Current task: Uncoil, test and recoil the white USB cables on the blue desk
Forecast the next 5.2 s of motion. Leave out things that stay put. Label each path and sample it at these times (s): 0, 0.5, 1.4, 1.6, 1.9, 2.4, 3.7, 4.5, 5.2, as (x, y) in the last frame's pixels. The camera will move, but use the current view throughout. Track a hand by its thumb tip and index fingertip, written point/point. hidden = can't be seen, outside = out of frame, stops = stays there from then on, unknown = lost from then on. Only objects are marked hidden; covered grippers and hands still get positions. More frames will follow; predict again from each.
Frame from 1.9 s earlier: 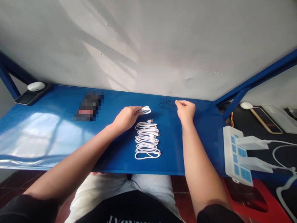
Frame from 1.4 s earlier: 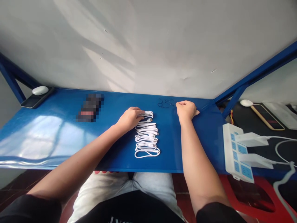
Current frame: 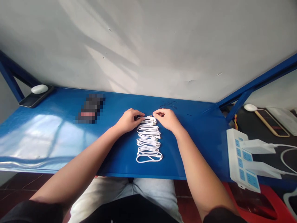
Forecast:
white USB cable: (146, 118) (143, 113) (142, 115) (143, 115) (144, 112) (143, 106) (151, 116) (152, 119) (150, 113)
left hand: (145, 118)/(146, 117) (142, 114)/(141, 112) (138, 116)/(139, 116) (138, 117)/(140, 117) (140, 114)/(141, 114) (143, 107)/(145, 108) (116, 106)/(113, 106) (110, 113)/(107, 113) (148, 111)/(144, 111)
right hand: (155, 115)/(153, 116) (156, 113)/(154, 114) (155, 114)/(152, 114) (153, 115)/(149, 110) (149, 115)/(147, 110) (151, 108)/(151, 111) (189, 111)/(190, 112) (201, 128)/(203, 128) (156, 114)/(155, 113)

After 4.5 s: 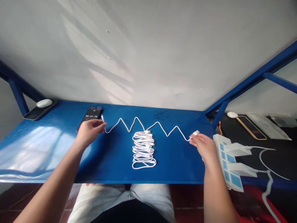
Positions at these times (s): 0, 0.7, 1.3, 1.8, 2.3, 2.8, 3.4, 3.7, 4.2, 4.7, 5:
white USB cable: (146, 128) (144, 122) (141, 118) (142, 120) (139, 119) (138, 120) (141, 117) (142, 118) (140, 118) (141, 121) (143, 119)
left hand: (109, 124)/(106, 124) (143, 121)/(139, 121) (145, 118)/(142, 117) (143, 120)/(142, 121) (141, 118)/(141, 118) (141, 119)/(141, 118) (142, 120)/(144, 118) (143, 120)/(144, 118) (143, 121)/(144, 120) (145, 125)/(143, 122) (145, 123)/(145, 119)
right hand: (189, 135)/(192, 135) (150, 123)/(149, 122) (143, 118)/(143, 117) (147, 117)/(148, 117) (145, 116)/(145, 117) (144, 119)/(143, 118) (144, 117)/(142, 116) (143, 118)/(142, 117) (141, 120)/(141, 118) (140, 121)/(140, 120) (143, 120)/(143, 118)

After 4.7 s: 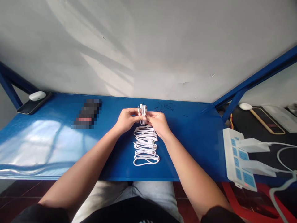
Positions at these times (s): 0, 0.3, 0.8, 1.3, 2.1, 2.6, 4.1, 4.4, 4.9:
white USB cable: (143, 114) (145, 112) (146, 109) (146, 109) (146, 111) (147, 111) (142, 110) (142, 111) (139, 109)
left hand: (147, 118)/(144, 116) (148, 116)/(148, 112) (149, 115)/(148, 111) (146, 114)/(146, 111) (143, 114)/(146, 111) (143, 114)/(146, 111) (143, 111)/(143, 109) (144, 111)/(145, 110) (139, 107)/(142, 108)
right hand: (142, 114)/(141, 113) (145, 113)/(145, 111) (147, 111)/(147, 110) (146, 111)/(149, 111) (146, 113)/(147, 111) (146, 112)/(147, 110) (145, 112)/(145, 113) (145, 112)/(145, 113) (171, 104)/(169, 103)

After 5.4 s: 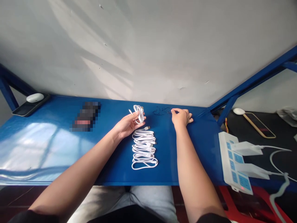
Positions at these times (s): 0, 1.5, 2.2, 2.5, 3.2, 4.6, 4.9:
white USB cable: (139, 114) (140, 114) (139, 113) (140, 112) (142, 111) (147, 118) (144, 114)
black twist tie: (172, 111) (141, 117) (140, 116) (141, 116) (140, 115) hidden hidden
left hand: (139, 113)/(142, 112) (143, 123)/(145, 117) (138, 111)/(143, 112) (140, 112)/(144, 113) (140, 114)/(141, 114) (143, 115)/(143, 111) (141, 112)/(142, 115)
right hand: (173, 111)/(172, 110) (142, 114)/(148, 117) (144, 116)/(148, 121) (143, 116)/(150, 117) (141, 117)/(145, 111) (142, 126)/(139, 111) (142, 122)/(144, 105)

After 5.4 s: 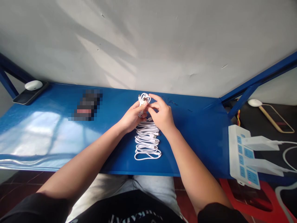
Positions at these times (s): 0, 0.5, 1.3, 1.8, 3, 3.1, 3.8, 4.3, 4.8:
left hand: (149, 102)/(148, 105) (150, 105)/(148, 108) (148, 107)/(150, 107) (146, 110)/(145, 107) (146, 105)/(144, 107) (147, 105)/(144, 107) (146, 105)/(144, 106) (148, 106)/(147, 107) (146, 103)/(145, 105)
right hand: (148, 108)/(147, 95) (148, 107)/(152, 90) (148, 111)/(148, 99) (148, 110)/(144, 105) (147, 104)/(146, 108) (147, 104)/(146, 107) (147, 104)/(144, 105) (150, 106)/(148, 110) (147, 105)/(146, 109)

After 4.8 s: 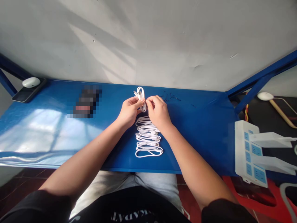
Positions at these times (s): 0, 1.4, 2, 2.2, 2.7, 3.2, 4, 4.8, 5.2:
white USB cable: (141, 99) (142, 101) (150, 101) (145, 102) (144, 102) (142, 99) (145, 101) (153, 94) (155, 93)
left hand: (147, 99)/(145, 101) (146, 102)/(146, 103) (151, 108)/(152, 104) (149, 103)/(150, 101) (147, 101)/(147, 101) (147, 100)/(147, 100) (147, 100)/(146, 98) (157, 93)/(153, 89) (154, 90)/(151, 95)
right hand: (148, 101)/(146, 105) (149, 103)/(146, 106) (151, 106)/(154, 100) (150, 103)/(149, 102) (149, 101)/(147, 105) (147, 105)/(143, 108) (147, 104)/(147, 101) (165, 97)/(164, 94) (171, 97)/(168, 98)

